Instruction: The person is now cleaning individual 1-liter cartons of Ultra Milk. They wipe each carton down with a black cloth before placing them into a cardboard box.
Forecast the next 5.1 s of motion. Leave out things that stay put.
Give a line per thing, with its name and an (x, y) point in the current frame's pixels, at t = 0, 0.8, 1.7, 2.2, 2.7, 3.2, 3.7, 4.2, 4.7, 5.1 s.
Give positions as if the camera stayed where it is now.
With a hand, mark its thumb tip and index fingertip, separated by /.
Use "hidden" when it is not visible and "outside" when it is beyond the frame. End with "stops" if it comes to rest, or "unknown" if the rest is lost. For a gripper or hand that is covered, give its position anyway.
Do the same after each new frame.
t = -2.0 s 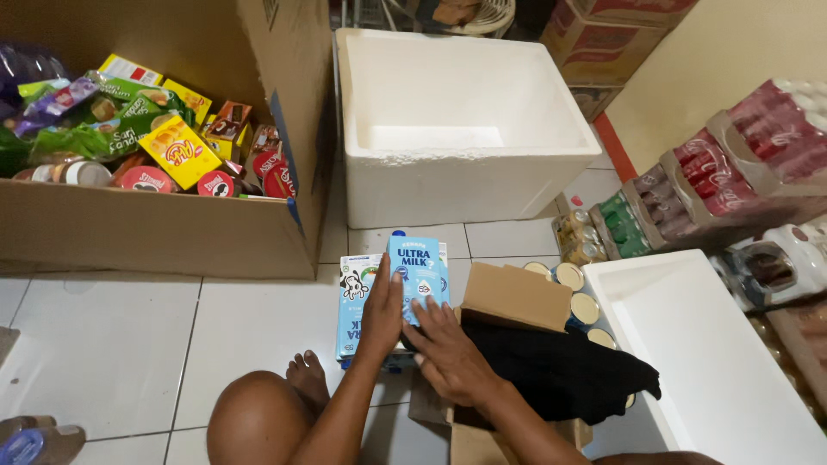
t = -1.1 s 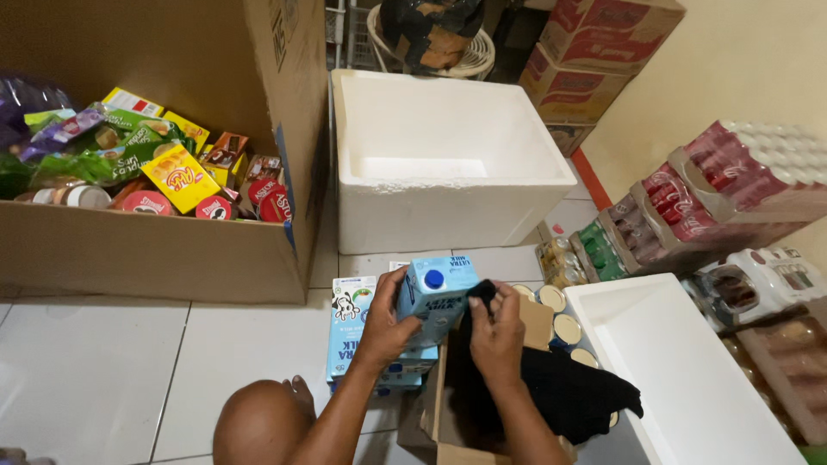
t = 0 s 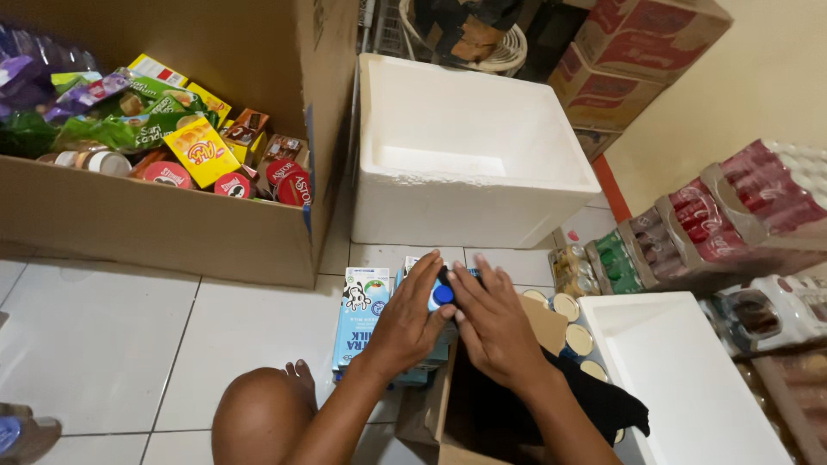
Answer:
blue Ultra Milk carton: (446, 307) (462, 301) (448, 298) (453, 302) (442, 301) (441, 296) (440, 294) (456, 298) (438, 310) (436, 310)
black cloth: (549, 394) (563, 397) (521, 380) (513, 376) (512, 387) (497, 379) (510, 380) (515, 366) (499, 377) (513, 388)
left hand: (453, 313)/(442, 267) (457, 308)/(445, 261) (452, 311)/(437, 262) (457, 314)/(441, 263) (455, 319)/(418, 257) (457, 314)/(416, 254) (452, 310)/(419, 254) (455, 319)/(426, 262) (452, 327)/(430, 269) (442, 319)/(424, 264)
right hand: (462, 321)/(451, 282) (481, 324)/(476, 317) (454, 281)/(448, 272) (497, 306)/(488, 282) (474, 317)/(434, 278) (465, 310)/(458, 275) (471, 314)/(462, 275) (523, 265)/(513, 253) (453, 303)/(437, 292) (436, 305)/(424, 295)

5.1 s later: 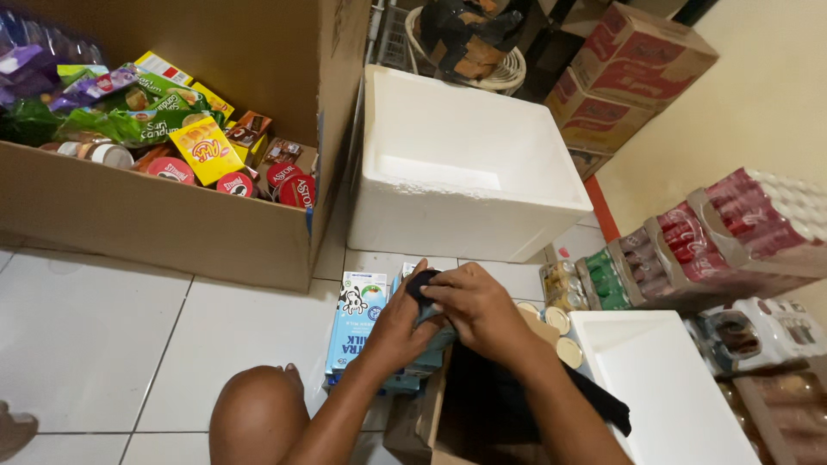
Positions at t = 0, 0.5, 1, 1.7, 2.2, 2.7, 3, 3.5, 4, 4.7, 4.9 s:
blue Ultra Milk carton: (435, 316) (449, 306) (450, 301) (451, 307) (452, 305) (447, 311) (449, 310) (451, 309) (450, 312) (450, 323) (460, 349)
black cloth: (510, 394) (512, 383) (539, 373) (530, 385) (547, 385) (802, 425) (755, 397) (683, 397) (588, 405) stops
left hand: (440, 326)/(425, 270) (454, 326)/(431, 274) (437, 320)/(435, 277) (456, 323)/(434, 273) (455, 321)/(429, 272) (449, 322)/(427, 276) (449, 322)/(433, 279) (451, 324)/(436, 278) (455, 327)/(429, 273) (454, 348)/(433, 302) (461, 355)/(449, 315)
right hand: (437, 311)/(426, 300) (488, 291)/(486, 285) (435, 326)/(417, 312) (492, 311)/(477, 289) (553, 317)/(540, 301) outside outside (823, 371)/outside (582, 412)/(584, 388) (441, 364)/(485, 312) (464, 379)/(482, 322)

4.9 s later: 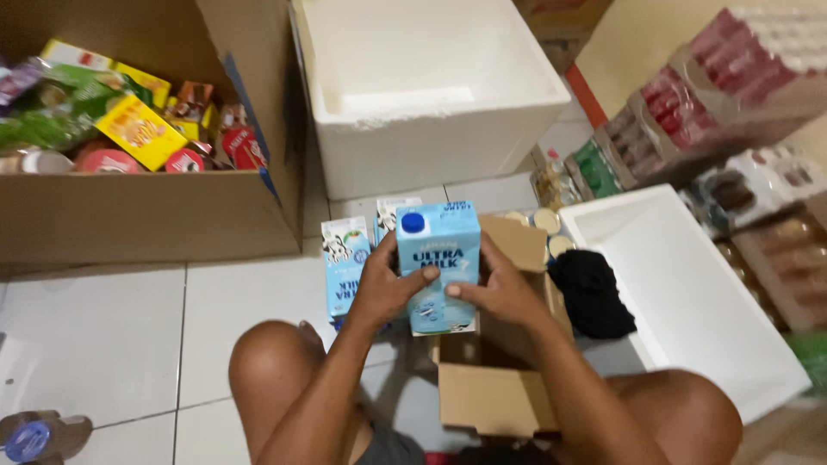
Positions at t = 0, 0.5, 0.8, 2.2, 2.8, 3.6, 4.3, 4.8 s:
blue Ultra Milk carton: (439, 269) (493, 303) (503, 309) (477, 307) (493, 332) (488, 303) (479, 300) (473, 304)
left hand: (439, 274)/(423, 239) (452, 323)/(450, 295) (433, 343)/(436, 326) (429, 337)/(436, 319) (441, 339)/(450, 320) (445, 353)/(432, 304) (446, 359)/(431, 307) (446, 364)/(430, 299)
right hand: (448, 295)/(457, 238) (495, 320)/(509, 284) (501, 310)/(505, 290) (474, 299)/(470, 312) (515, 326)/(501, 335) (508, 313)/(496, 318) (483, 309)/(478, 320) (466, 320)/(465, 321)

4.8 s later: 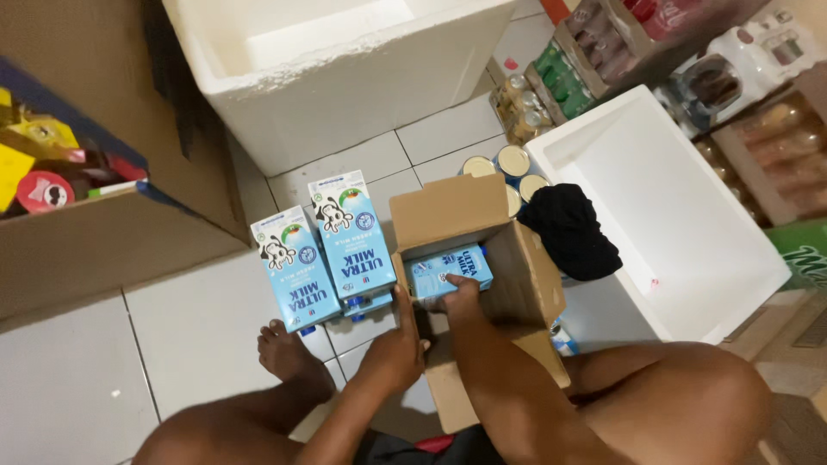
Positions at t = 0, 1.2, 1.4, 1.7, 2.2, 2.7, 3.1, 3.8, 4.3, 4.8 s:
blue Ultra Milk carton: (448, 271) (445, 295) (434, 294) (412, 281) (448, 278) stops
blue Ultra Milk carton: (351, 235) (351, 235) (351, 235) (351, 235) (351, 235) (350, 232) (357, 228) (408, 272) (414, 240) (407, 247)
left hand: (428, 362)/(397, 294) (430, 354)/(415, 312) (425, 334)/(424, 301) (420, 353)/(415, 315) (363, 326)/(374, 303) (295, 307)/(301, 286) (276, 297)/(283, 276) (381, 381)/(344, 256) (423, 315)/(366, 266) (436, 312)/(370, 273)
right hand: (444, 287)/(444, 285) (430, 302)/(431, 299) (424, 289)/(430, 302) (406, 282)/(420, 285) (404, 293)/(405, 270) (323, 315)/(360, 242) (334, 283)/(369, 219) (433, 304)/(386, 227) (443, 218)/(459, 188) (425, 226)/(431, 202)

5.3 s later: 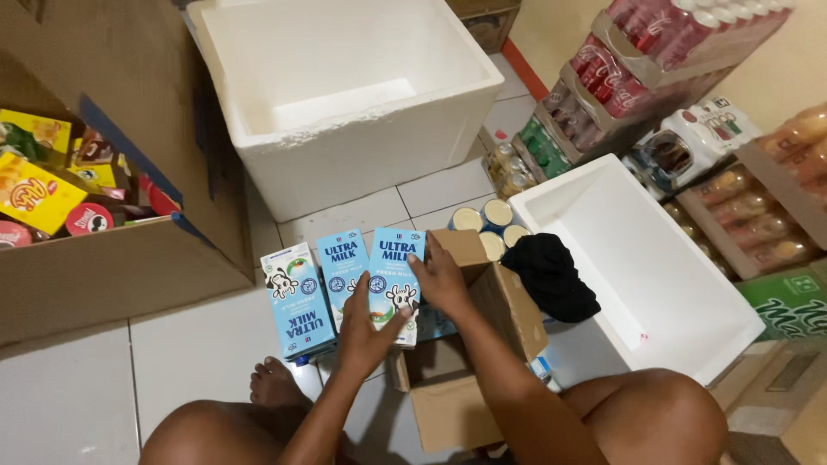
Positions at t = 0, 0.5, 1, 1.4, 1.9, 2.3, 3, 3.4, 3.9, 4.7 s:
blue Ultra Milk carton: (395, 284) (400, 299) (407, 303) (405, 306) (404, 305) stops
black cloth: (552, 275) (552, 275) (552, 275) (541, 271) (542, 269) (592, 252) (551, 287) (548, 285) (553, 246) (511, 288)
left hand: (408, 319)/(368, 279) (411, 342)/(371, 302) (413, 344)/(375, 298) (389, 315)/(371, 282) (388, 316)/(369, 283) (386, 318)/(368, 284) (385, 318)/(366, 282) (386, 316)/(367, 282) (384, 317)/(368, 285) (384, 317)/(378, 282)
right hand: (412, 264)/(423, 240) (416, 291)/(428, 262) (421, 292)/(421, 268) (543, 273)/(564, 245) (569, 317)/(571, 303) (667, 258)/(658, 252) (560, 275)/(560, 263) (526, 255)/(539, 253) (566, 235)/(573, 215) (413, 323)/(390, 310)

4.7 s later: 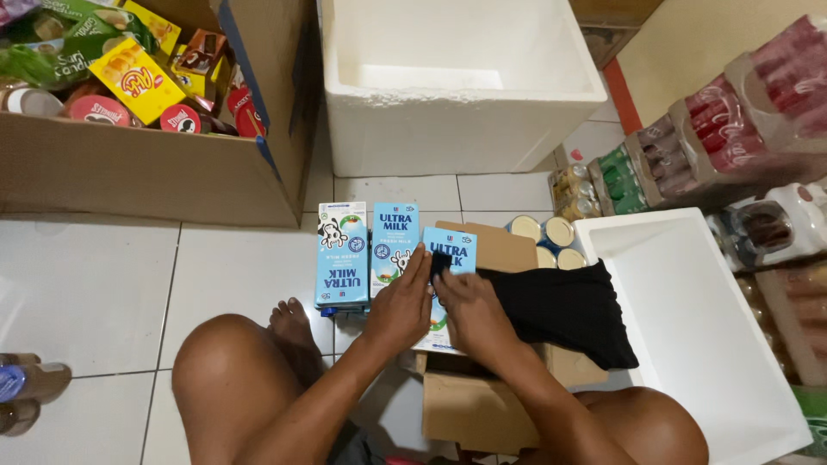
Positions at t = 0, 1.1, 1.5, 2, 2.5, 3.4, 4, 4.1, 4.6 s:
black cloth: (558, 310) (564, 302) (552, 309) (562, 307) (554, 299) (549, 294) (538, 302) (535, 305) (559, 316)
right hand: (452, 313)/(433, 293) (470, 271)/(461, 256) (460, 341)/(454, 334) (460, 294)/(458, 293) (449, 271)/(446, 260) (469, 238)/(470, 231) (437, 300)/(430, 294) (436, 333)/(430, 330) (493, 304)/(490, 292)

